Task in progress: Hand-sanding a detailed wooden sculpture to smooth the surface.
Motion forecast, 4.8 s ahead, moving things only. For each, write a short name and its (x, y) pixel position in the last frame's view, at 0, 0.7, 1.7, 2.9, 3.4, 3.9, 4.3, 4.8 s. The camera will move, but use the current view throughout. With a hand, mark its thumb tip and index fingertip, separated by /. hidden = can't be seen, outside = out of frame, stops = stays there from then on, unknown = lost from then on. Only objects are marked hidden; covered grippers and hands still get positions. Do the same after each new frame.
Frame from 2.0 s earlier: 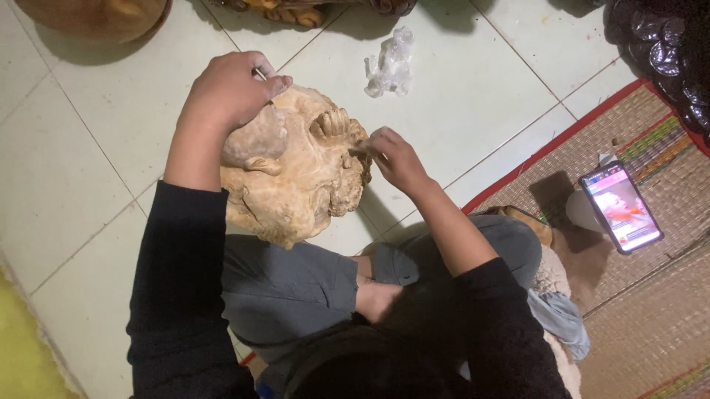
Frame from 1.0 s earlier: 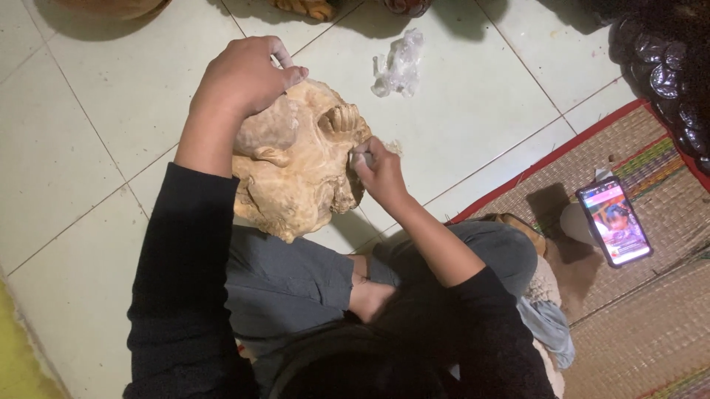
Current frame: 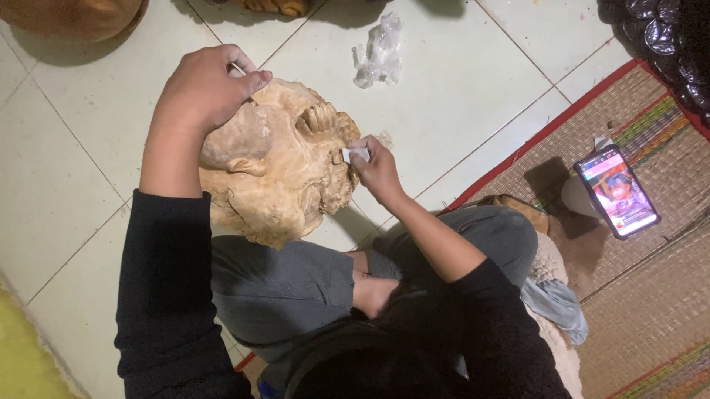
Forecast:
small folded sandpaper piece: (355, 155) (379, 172) (362, 161) (354, 181) (357, 175) (362, 170) (359, 175) (356, 175)
thin small stick: (238, 70) (232, 65) (214, 87) (210, 81) (216, 87) (220, 87) hidden hidden
left hand: (266, 78)/(250, 80) (249, 66)/(238, 71) (219, 42)/(211, 66) (213, 34)/(207, 54) (221, 38)/(215, 57) (226, 41)/(220, 64) (230, 45)/(223, 65) (226, 43)/(218, 62)
right hand: (353, 158)/(349, 149) (374, 172)/(379, 161) (361, 159)/(361, 159) (351, 185)/(347, 178) (352, 172)/(353, 171) (361, 177)/(363, 174) (356, 180)/(358, 163) (355, 181)/(354, 171)

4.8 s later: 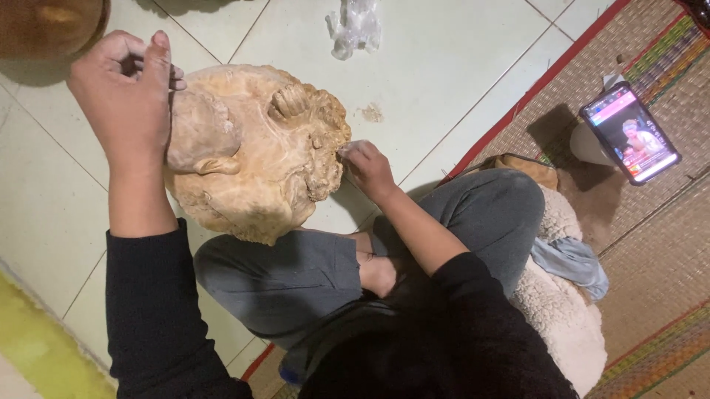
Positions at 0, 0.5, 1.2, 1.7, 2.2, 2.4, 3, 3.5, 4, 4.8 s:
small folded sandpaper piece: (344, 154) (344, 154) (355, 135) (333, 129) (332, 129) (340, 133) (335, 130) (344, 136) (356, 147) (346, 154)
right hand: (344, 159)/(341, 150) (340, 159)/(345, 158) (356, 143)/(351, 134) (334, 138)/(329, 124) (336, 138)/(329, 126) (345, 140)/(339, 131) (333, 135)/(330, 129) (341, 139)/(338, 133) (351, 148)/(350, 143) (339, 154)/(338, 151)

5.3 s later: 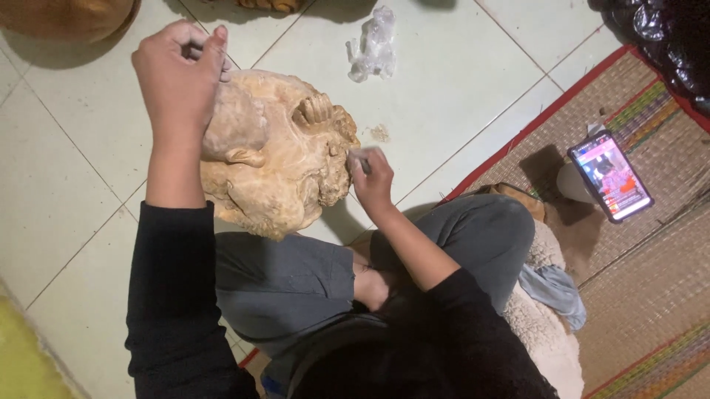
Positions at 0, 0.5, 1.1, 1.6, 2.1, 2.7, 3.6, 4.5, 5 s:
pale carved wooden Buddha sculpture: (277, 152) (273, 152) (259, 158) (252, 161) (249, 166) (252, 167) (288, 147) stops
small folded sandpaper piece: (361, 162) (359, 165) (331, 137) (336, 130) (339, 124) (346, 114) (365, 156) (361, 143) (363, 153)
left hand: (223, 32)/(220, 53) (224, 29)/(223, 53) (226, 32)/(223, 59) (237, 38)/(228, 65) (239, 38)/(232, 64) (243, 43)/(234, 68) (206, 58)/(215, 75) (205, 77)/(215, 66) (243, 74)/(220, 82)
right hand: (353, 159)/(350, 155) (348, 163)/(350, 159) (321, 127)/(324, 127) (329, 127)/(333, 126) (327, 121)/(333, 122) (334, 113)/(338, 114) (357, 149)/(358, 152) (354, 137)/(356, 139) (358, 150)/(360, 150)

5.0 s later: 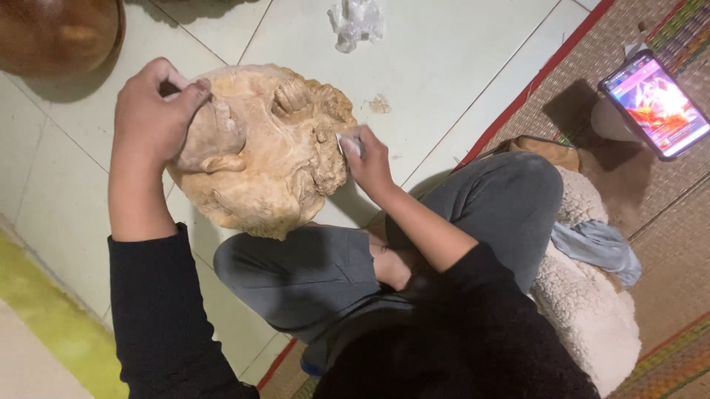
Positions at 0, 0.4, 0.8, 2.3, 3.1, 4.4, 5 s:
pale carved wooden Buddha sculpture: (263, 150) (266, 153) (263, 154) (264, 160) (277, 158) (302, 125) (261, 161)
small folded sandpaper piece: (348, 143) (357, 145) (353, 154) (341, 164) (332, 155) (355, 137) (331, 162)
left hand: (204, 89)/(183, 102) (221, 68)/(192, 66) (220, 62)/(211, 76) (218, 62)/(218, 81) (235, 66)/(229, 77) (253, 41)/(244, 50) (221, 69)/(217, 90)
right hand: (342, 140)/(345, 140) (348, 141)/(351, 143) (347, 149)/(348, 149) (346, 164)/(338, 160) (332, 159)/(324, 155) (357, 150)/(346, 137) (334, 165)/(326, 161)

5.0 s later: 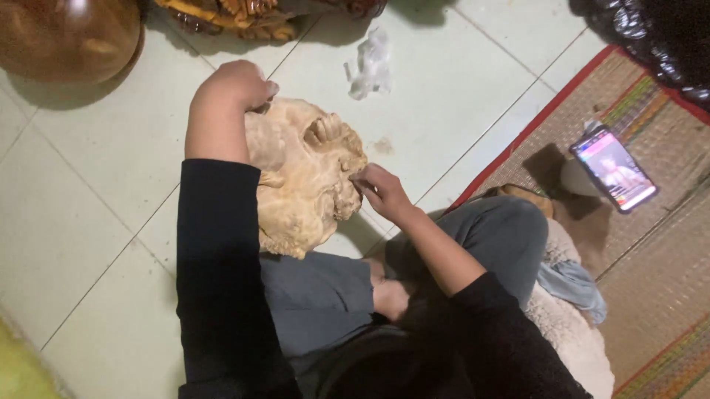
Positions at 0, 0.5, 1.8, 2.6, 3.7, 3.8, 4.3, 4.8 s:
small folded sandpaper piece: (357, 181) (354, 175) (362, 183) (361, 181) hidden hidden (534, 145) (365, 178)
right hand: (358, 184)/(353, 179) (356, 183)/(351, 178) (362, 189)/(359, 182) (361, 189)/(356, 182) (578, 139)/(581, 137) (600, 147)/(604, 146) (527, 137)/(527, 136) (360, 184)/(358, 179)

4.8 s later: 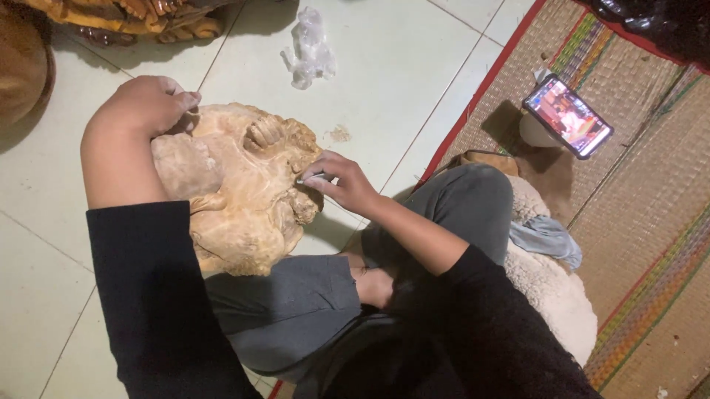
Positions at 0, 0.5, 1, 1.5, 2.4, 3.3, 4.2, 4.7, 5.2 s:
small folded sandpaper piece: (312, 177) (315, 176) (320, 170) (324, 160) (295, 145) (299, 155) (342, 146) (325, 156) (311, 165)
left hand: (192, 98)/(183, 110) (191, 100)/(187, 117) (189, 100)/(185, 117) (191, 101)/(187, 116) (186, 104)/(177, 112) (187, 102)/(180, 115) (193, 98)/(188, 113) (192, 103)/(186, 114) (138, 21)/(204, 80)
right hand: (308, 185)/(305, 180) (312, 180)/(310, 178) (308, 175)/(308, 171) (309, 157)/(314, 156) (297, 149)/(296, 134) (299, 155)/(305, 148) (336, 145)/(341, 144) (321, 159)/(321, 146) (314, 171)/(308, 162)

